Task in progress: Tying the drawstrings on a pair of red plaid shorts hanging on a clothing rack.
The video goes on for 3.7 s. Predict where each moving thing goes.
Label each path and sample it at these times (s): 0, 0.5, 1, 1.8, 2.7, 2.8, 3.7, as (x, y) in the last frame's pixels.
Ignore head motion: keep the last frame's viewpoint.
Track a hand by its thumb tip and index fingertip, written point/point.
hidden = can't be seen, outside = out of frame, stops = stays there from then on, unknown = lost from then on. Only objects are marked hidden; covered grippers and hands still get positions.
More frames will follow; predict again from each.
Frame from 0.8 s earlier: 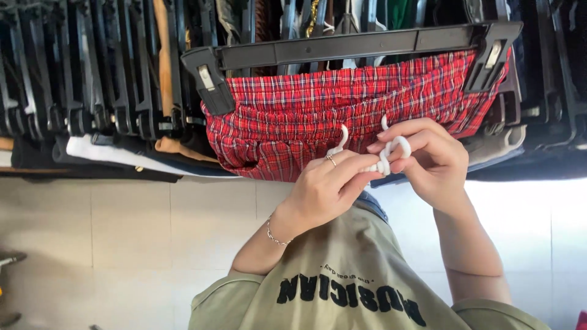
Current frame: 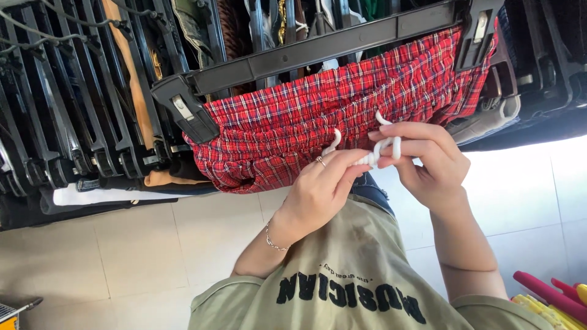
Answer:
right hand: (378, 160)/(380, 150) (374, 164)/(379, 158) (379, 161)/(382, 154) (383, 150)/(397, 141) (384, 159)/(388, 142) (387, 159)/(388, 142) (389, 151)/(393, 146)

